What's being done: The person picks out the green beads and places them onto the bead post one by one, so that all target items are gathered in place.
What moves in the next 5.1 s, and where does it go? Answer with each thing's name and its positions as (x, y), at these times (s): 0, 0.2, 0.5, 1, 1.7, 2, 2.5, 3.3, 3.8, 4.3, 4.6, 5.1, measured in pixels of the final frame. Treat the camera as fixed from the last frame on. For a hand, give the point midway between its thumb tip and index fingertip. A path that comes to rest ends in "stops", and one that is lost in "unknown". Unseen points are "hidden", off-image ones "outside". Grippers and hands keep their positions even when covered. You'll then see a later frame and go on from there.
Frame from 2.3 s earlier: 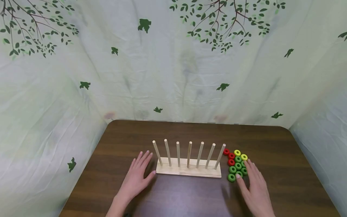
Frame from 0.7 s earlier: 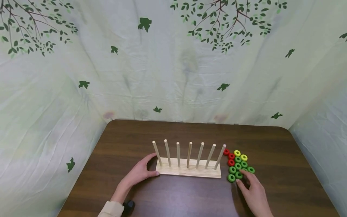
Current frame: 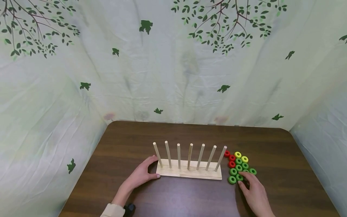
green ring bead: (240, 177) (239, 177) (239, 177) (239, 178) (242, 175) (243, 171) (240, 169) (225, 170) (208, 170) (194, 169) (189, 165) (181, 157)
right hand: (233, 177) (234, 177) (234, 178) (233, 178) (236, 174) (237, 171) (234, 169) (219, 173) (203, 172) (189, 170) (184, 167) (176, 158)

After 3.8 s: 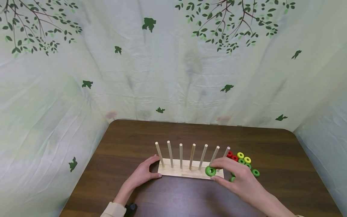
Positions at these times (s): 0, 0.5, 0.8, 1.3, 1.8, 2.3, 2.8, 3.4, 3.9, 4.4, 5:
green ring bead: (210, 171) (197, 169) (191, 165) (183, 158) (176, 149) (168, 143) (163, 139) (156, 142) (156, 144) (157, 145) (163, 165)
right hand: (206, 173) (191, 171) (187, 167) (178, 159) (171, 150) (164, 144) (158, 141) (151, 142) (151, 145) (152, 145) (153, 143)

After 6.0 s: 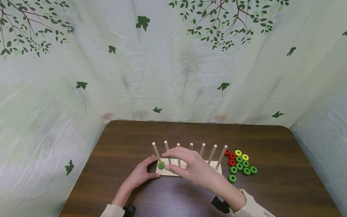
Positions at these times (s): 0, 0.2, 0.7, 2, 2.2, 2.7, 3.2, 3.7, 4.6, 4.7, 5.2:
green ring bead: (232, 178) (232, 178) (232, 178) (232, 178) (232, 178) (232, 179) (233, 180) (232, 177) (223, 176) (220, 175) (211, 170)
right hand: (160, 163) (164, 170) (181, 179) (224, 175) (226, 174) (225, 177) (226, 179) (224, 175) (216, 176) (214, 176) (204, 172)

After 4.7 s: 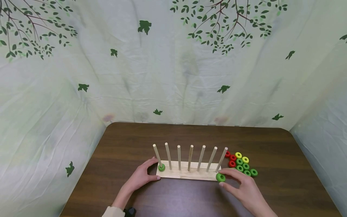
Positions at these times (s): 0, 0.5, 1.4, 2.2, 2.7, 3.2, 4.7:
green ring bead: (221, 177) (211, 172) (190, 167) (172, 154) (164, 147) (158, 143) (155, 147)
right hand: (214, 178) (205, 174) (185, 169) (166, 156) (158, 149) (152, 144) (149, 148)

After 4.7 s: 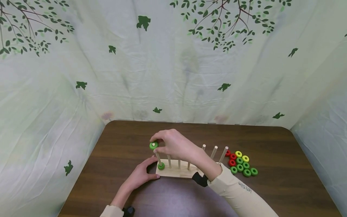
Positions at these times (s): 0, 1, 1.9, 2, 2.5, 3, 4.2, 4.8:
green ring bead: (154, 146) hidden (161, 164) stops
right hand: (148, 147) (148, 162) (169, 180) (172, 181) (189, 181) (208, 180) (248, 171) (248, 169)

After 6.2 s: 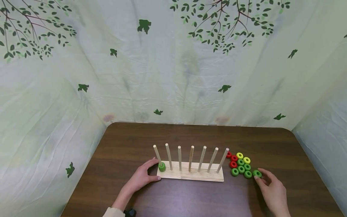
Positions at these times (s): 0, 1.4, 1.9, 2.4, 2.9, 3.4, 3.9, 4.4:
green ring bead: (257, 174) (236, 172) (224, 173) (209, 175) (194, 175) (180, 172) (167, 165) (159, 151)
right hand: (251, 172) (230, 171) (219, 175) (205, 177) (188, 177) (176, 173) (164, 166) (154, 152)

